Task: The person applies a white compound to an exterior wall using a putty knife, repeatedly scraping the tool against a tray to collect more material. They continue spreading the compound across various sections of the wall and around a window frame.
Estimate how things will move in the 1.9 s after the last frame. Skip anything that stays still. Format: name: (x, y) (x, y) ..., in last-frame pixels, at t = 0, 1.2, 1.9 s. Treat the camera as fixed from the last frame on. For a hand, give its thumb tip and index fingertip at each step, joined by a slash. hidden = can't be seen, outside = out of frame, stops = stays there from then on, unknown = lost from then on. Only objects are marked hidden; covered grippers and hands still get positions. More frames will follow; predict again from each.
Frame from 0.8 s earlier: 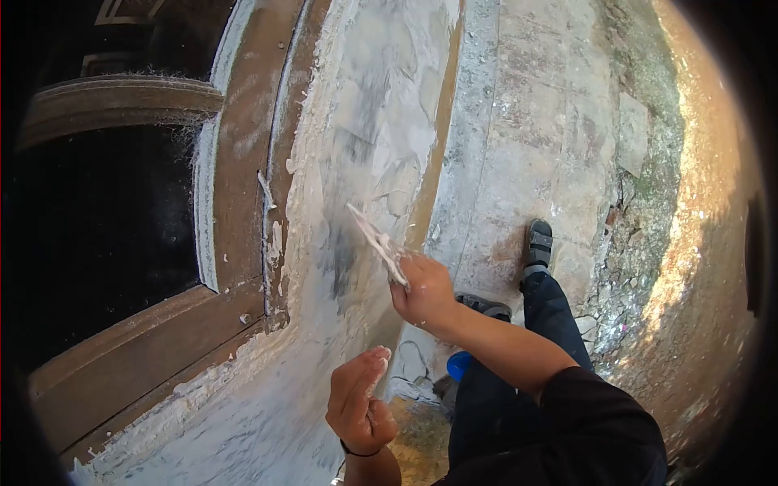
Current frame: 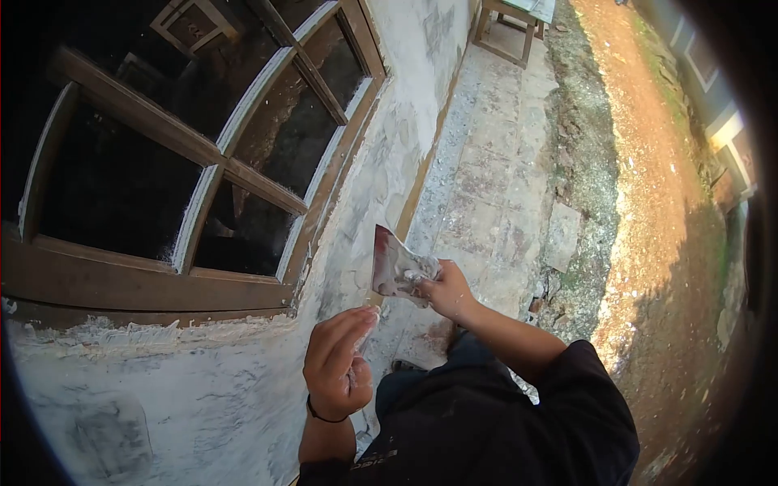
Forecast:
red putty knife coated in white compound: (401, 266) (594, 37) outside
left hand: (357, 356)/(365, 317) outside outside
right hand: (417, 282)/(410, 273) (607, 39)/(604, 40) outside

